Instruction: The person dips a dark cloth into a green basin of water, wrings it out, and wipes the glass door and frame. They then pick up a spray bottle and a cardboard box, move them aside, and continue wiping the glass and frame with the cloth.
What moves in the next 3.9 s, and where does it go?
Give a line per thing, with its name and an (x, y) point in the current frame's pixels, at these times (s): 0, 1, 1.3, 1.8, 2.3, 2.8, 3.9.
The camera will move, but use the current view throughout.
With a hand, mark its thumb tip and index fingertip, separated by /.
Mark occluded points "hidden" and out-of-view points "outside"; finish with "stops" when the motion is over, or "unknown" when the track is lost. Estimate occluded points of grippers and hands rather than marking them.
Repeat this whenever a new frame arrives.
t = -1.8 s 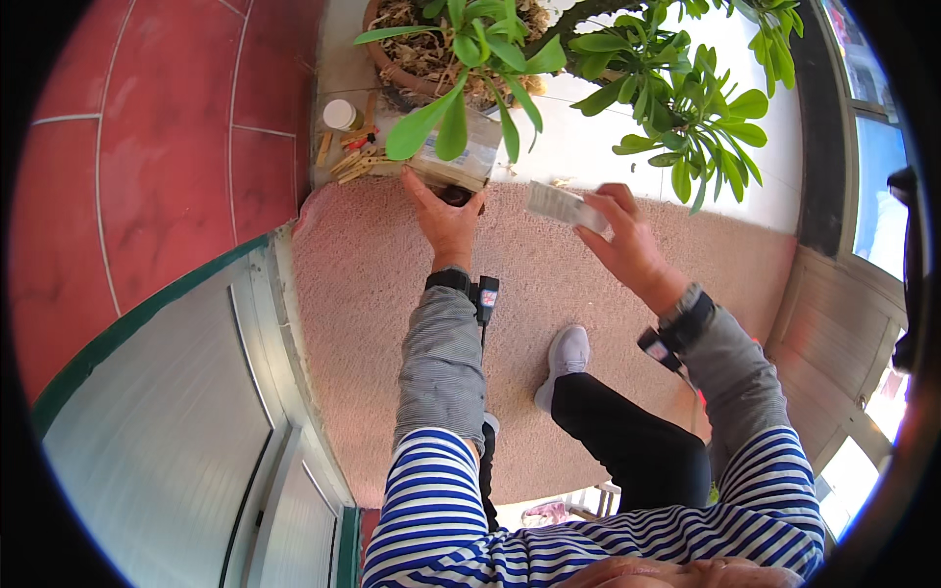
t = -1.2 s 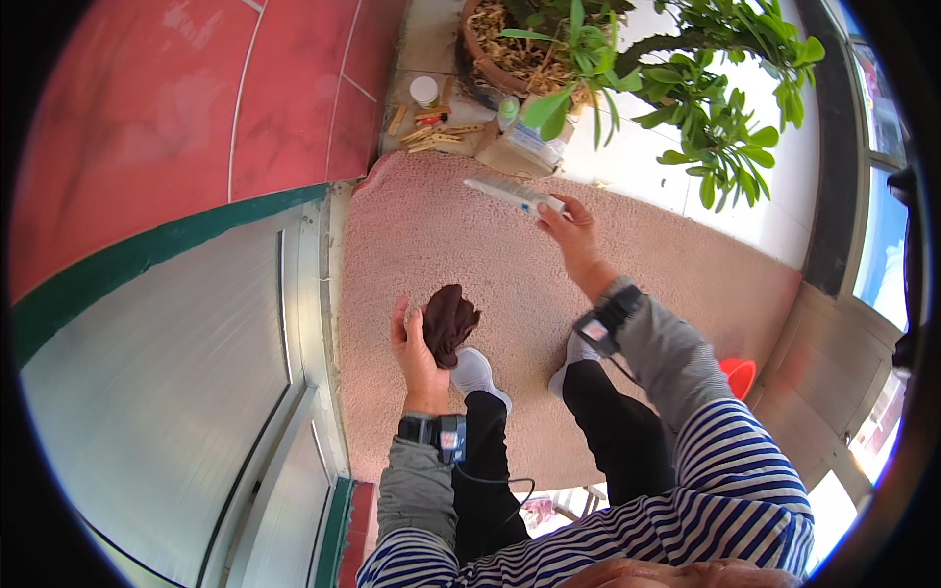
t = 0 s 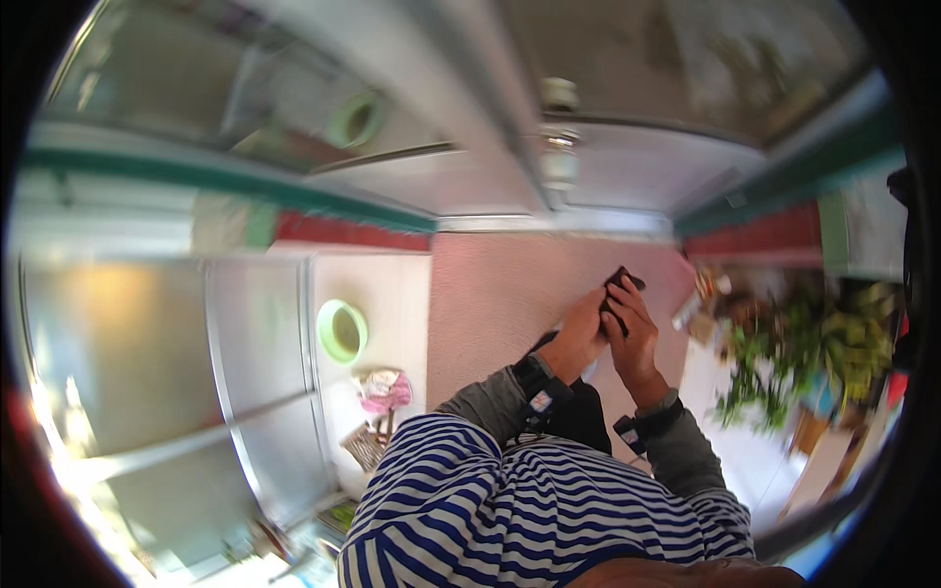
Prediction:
dark brown cloth: (620, 290) (257, 204) (241, 210) (224, 217) (205, 219) (212, 223) (223, 219)
left hand: (598, 290)/(619, 285) (272, 213)/(257, 201) (248, 221)/(237, 212) (235, 241)/(231, 226) (210, 232)/(207, 222) (223, 234)/(223, 223) (229, 232)/(221, 224)
right hand: (605, 319)/(610, 303) (481, 341)/(484, 339) (366, 315)/(366, 312) (334, 288)/(336, 285) (320, 297)/(325, 293) (343, 303)/(349, 299) (301, 287)/(305, 283)

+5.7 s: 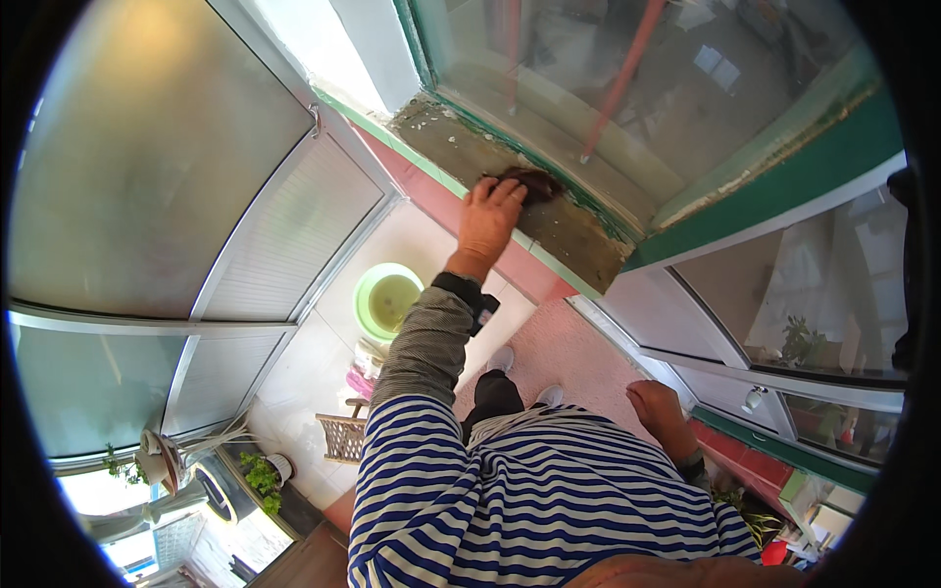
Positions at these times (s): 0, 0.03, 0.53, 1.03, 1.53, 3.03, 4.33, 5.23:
dark brown cloth: (531, 185) (518, 178) (417, 106) (494, 152) (613, 273) (447, 115) (583, 291) (435, 173)
left hand: (517, 209)/(525, 190) (503, 201)/(511, 180) (410, 118)/(412, 107) (493, 177)/(502, 166) (610, 301)/(622, 290) (439, 126)/(444, 118) (550, 284)/(570, 257) (426, 170)/(418, 159)
right hand: (629, 397)/(631, 394) (627, 395)/(629, 392) (611, 405)/(614, 404) (623, 415)/(624, 412) (624, 412)/(625, 408) (601, 386)/(603, 383) (640, 392)/(640, 388) (604, 267)/(605, 260)

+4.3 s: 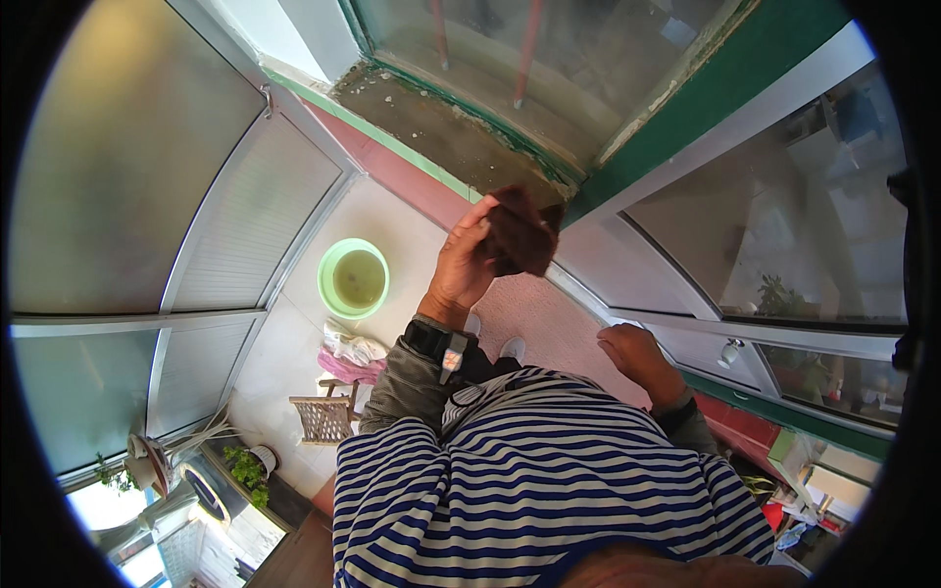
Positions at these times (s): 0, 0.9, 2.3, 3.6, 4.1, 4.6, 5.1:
dark brown cloth: (520, 231) (377, 136) (370, 129) (297, 73) (362, 104) (387, 142) (438, 196)
left hand: (484, 225)/(504, 198) (368, 134)/(361, 124) (371, 130)/(363, 127) (306, 79)/(300, 72) (373, 118)/(368, 100) (353, 148)/(365, 124) (398, 198)/(407, 165)
right hand: (602, 344)/(602, 340) (545, 208)/(545, 202) (539, 184)/(537, 178) (546, 195)/(542, 184) (535, 183)/(531, 178) (528, 178)/(526, 172) (474, 180)/(467, 181)

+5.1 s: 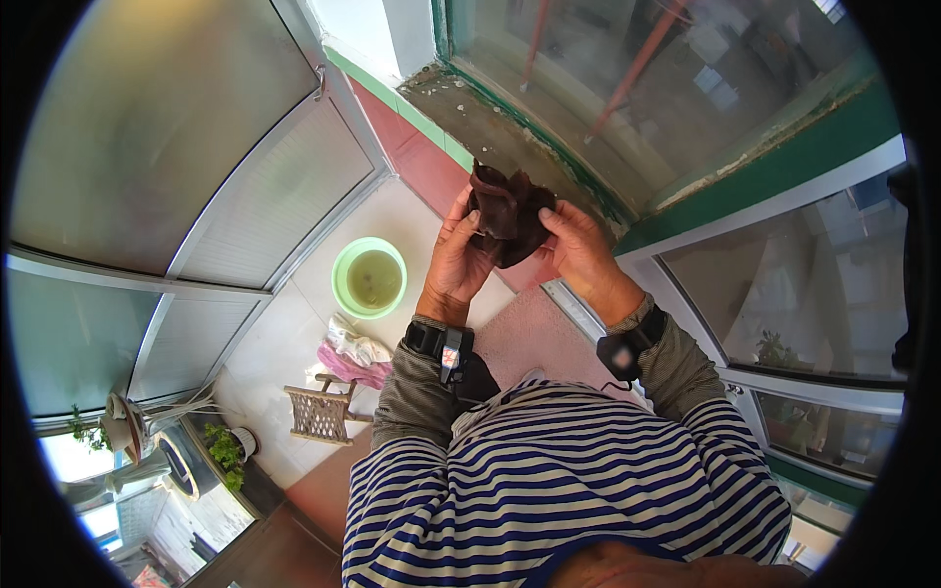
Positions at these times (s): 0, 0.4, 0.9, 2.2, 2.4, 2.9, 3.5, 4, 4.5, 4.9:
dark brown cloth: (509, 215) (522, 249) (497, 262) (336, 66) (325, 47) (347, 59) (448, 135) (579, 272) (587, 269) (579, 272)
left hand: (473, 209)/(482, 178) (483, 247)/(484, 227) (485, 258)/(491, 238) (334, 64)/(335, 66) (331, 49)/(326, 48) (359, 68)/(361, 55) (462, 159)/(458, 131) (587, 295)/(585, 264) (595, 284)/(577, 255) (577, 270)/(573, 249)
right hand: (546, 205)/(537, 205) (553, 224)/(553, 213) (518, 262)/(507, 235) (562, 228)/(554, 206) (565, 233)/(557, 210) (559, 226)/(550, 202) (544, 202)/(539, 188) (624, 291)/(622, 286) (641, 298)/(638, 294) (641, 306)/(638, 302)

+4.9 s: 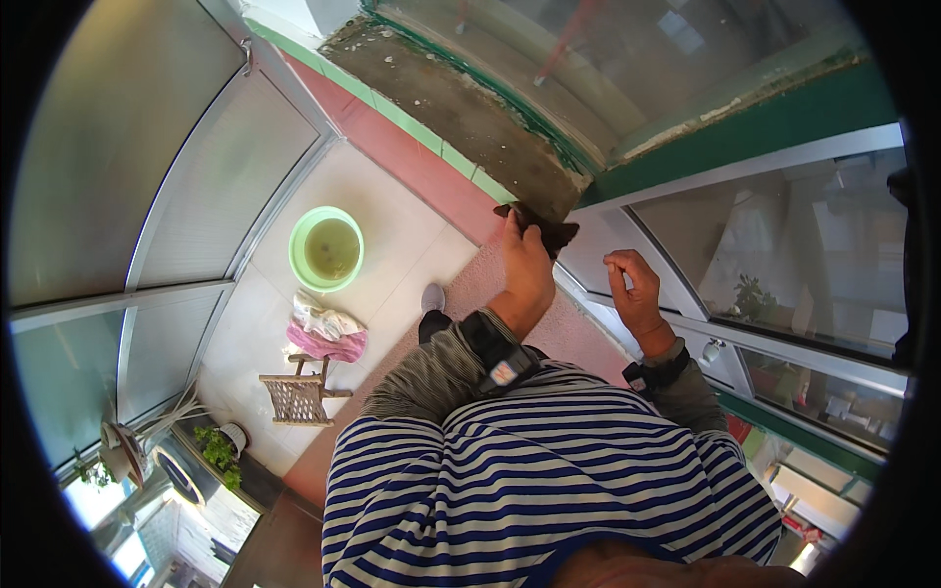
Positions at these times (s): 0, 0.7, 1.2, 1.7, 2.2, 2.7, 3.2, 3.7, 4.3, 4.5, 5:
dark brown cloth: (540, 229) (575, 275) (569, 212) (554, 244) hidden (573, 141) hidden (604, 56) outside hidden (558, 19)
left hand: (536, 228)/(531, 204) (573, 271)/(581, 261) (516, 192)/(518, 178) (415, 77)/(399, 54) (435, 77)/(412, 54) (438, 81)/(423, 61) (440, 78)/(427, 60) (402, 50)/(374, 36) (396, 54)/(372, 42) stops
right hand: (611, 265)/(608, 261) (577, 291)/(585, 260) (565, 211)/(567, 203) (549, 236)/(551, 224) unknown

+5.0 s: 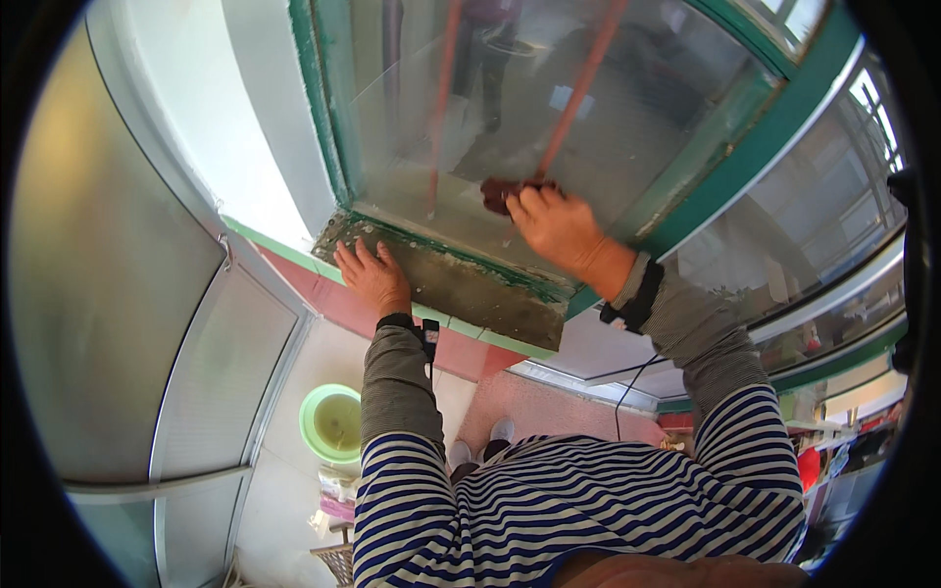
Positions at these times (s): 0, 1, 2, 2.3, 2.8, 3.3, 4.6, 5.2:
dark brown cloth: (513, 196) outside (423, 151) outside (399, 166) (376, 149) (388, 215) outside
left hand: (379, 244)/(357, 238) (382, 243)/(359, 237) (358, 250)/(330, 254) (357, 252)/(327, 257) (359, 252)/(331, 258) (359, 253)/(332, 256) stops
right hand: (529, 220)/(513, 196) (571, 11)/outside (445, 179)/(439, 168) outside (411, 192)/(411, 183) (392, 170)/(391, 162) (398, 235)/(395, 220) outside

